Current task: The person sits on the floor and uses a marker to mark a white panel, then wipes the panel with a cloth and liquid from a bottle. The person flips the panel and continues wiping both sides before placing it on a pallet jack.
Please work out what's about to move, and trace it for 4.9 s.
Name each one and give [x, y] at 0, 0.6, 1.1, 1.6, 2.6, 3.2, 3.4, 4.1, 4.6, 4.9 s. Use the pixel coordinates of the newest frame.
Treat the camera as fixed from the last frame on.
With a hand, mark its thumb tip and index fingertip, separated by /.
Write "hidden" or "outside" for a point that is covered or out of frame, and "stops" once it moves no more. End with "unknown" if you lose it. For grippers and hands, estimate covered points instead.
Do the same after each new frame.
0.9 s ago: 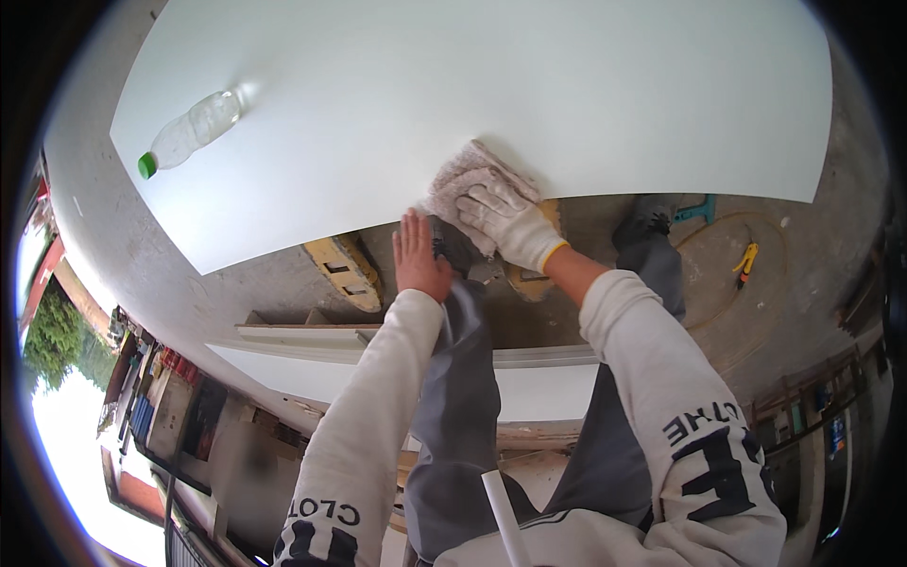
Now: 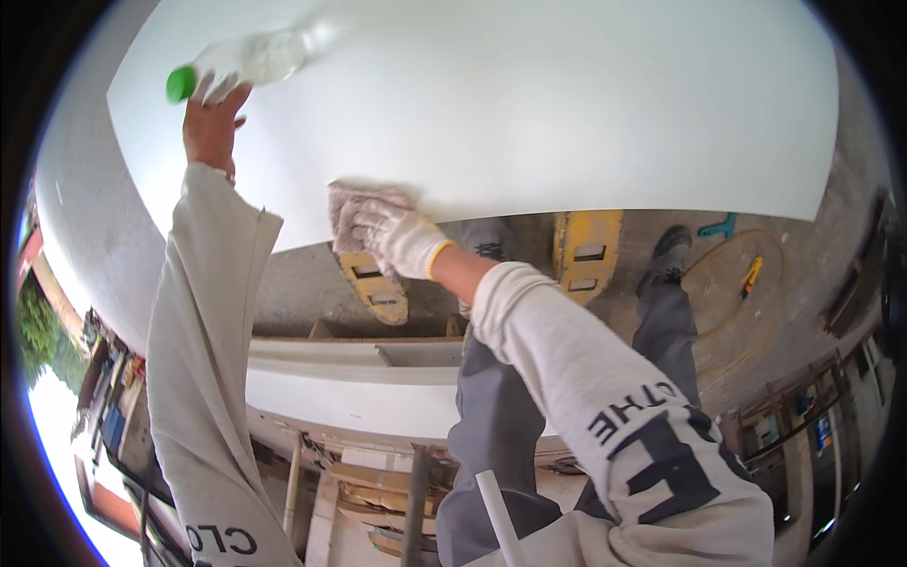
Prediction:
large white panel: [482, 92] [482, 92] [482, 92] [482, 92] [482, 92] [501, 64] [495, 59] [571, 185] outside hidden
clear plastic bottle with green cap: [248, 62] [534, 91] [711, 245] [745, 293] [776, 280] [776, 280] [776, 280] hidden hidden hidden
pinkish wiping cloth: [361, 213] [780, 251] [793, 329] [792, 332] [797, 315] [797, 315] [797, 315] hidden hidden hidden
left hand: [247, 77]/[218, 73] [493, 120]/[458, 70] [741, 323]/[742, 300] [741, 313]/[758, 293] [514, 283]/[504, 280] [363, 207]/[373, 202] [397, 213]/[403, 207] [418, 403]/[422, 390] [155, 547]/[186, 516] unknown
right hand: [379, 260]/[366, 235] [764, 251]/[765, 243] [756, 352]/[776, 329] [772, 336]/[782, 327] [753, 273]/[750, 257] [717, 186]/[706, 176] [736, 197]/[723, 187] [812, 336]/[803, 315] unknown

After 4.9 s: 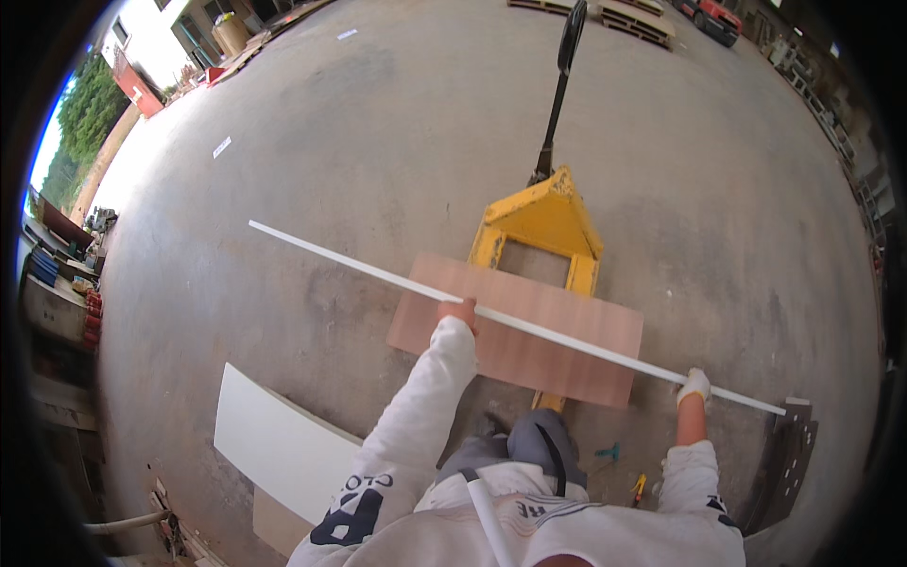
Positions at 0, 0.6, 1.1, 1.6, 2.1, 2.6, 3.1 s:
large white panel: [531, 329] [534, 337] [513, 352] [482, 361] [439, 446] [432, 522] [449, 516]
left hand: [474, 297]/[467, 311] [461, 306]/[459, 322] [402, 358]/[422, 340] [412, 370]/[413, 365] [334, 498]/[334, 491] outside outside
right hand: [694, 368]/[690, 375] [692, 359]/[691, 370] [687, 375]/[683, 371] [694, 352]/[692, 349] [665, 342]/[661, 338] [562, 359]/[560, 347] [379, 365]/[379, 360]

